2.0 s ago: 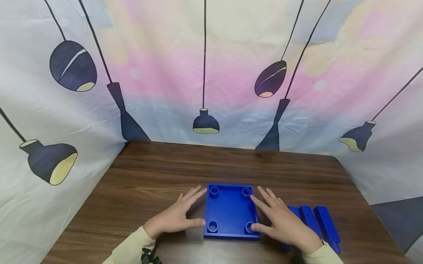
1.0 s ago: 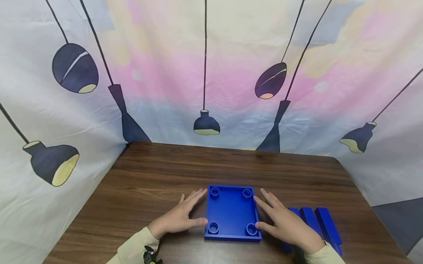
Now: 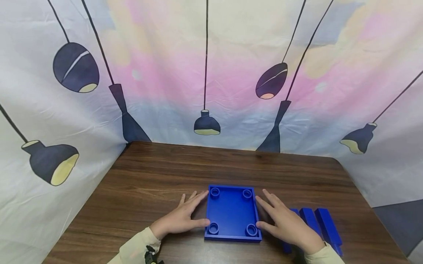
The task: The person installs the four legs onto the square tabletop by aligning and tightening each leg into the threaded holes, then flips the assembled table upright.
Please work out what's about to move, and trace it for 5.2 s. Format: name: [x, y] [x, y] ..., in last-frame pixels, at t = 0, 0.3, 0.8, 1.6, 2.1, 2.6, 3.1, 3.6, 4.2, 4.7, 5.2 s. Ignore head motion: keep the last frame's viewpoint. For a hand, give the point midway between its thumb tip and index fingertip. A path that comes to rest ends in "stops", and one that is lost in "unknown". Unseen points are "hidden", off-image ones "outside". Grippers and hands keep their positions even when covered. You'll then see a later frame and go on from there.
blue square table leg: [281, 233] [281, 233] [281, 233] [281, 233] [281, 233] [281, 233] [281, 233] [281, 233] [279, 231] [278, 229] [276, 226]
right hand: [251, 211] [253, 209] [258, 207] [259, 210] [258, 213] [258, 215] [258, 213] [261, 219] [264, 218] [261, 217] [260, 213]

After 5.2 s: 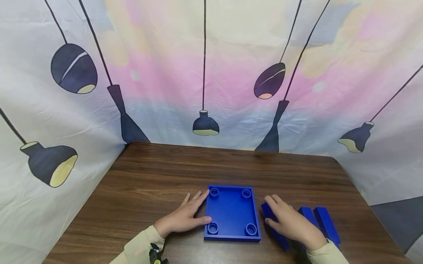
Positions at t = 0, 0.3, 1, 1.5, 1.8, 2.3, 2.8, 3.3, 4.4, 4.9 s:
blue square table leg: [275, 225] [274, 223] [268, 215] [263, 208] [261, 205] [259, 201] [256, 197] [251, 195] [242, 187] [238, 183]
right hand: [259, 212] [258, 211] [254, 204] [250, 199] [250, 197] [248, 194] [245, 192] [242, 188] [232, 181] [230, 178]

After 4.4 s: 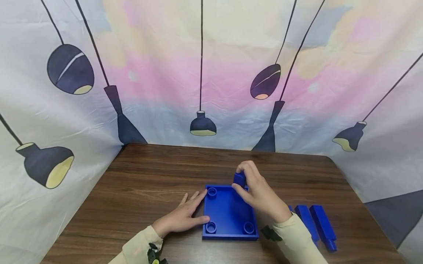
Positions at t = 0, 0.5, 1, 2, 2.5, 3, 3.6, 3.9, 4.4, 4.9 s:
blue square table leg: [239, 186] [235, 182] [231, 179] [220, 177] [217, 179] [215, 181] stops
right hand: [230, 180] [227, 177] [223, 174] [212, 174] [209, 176] stops

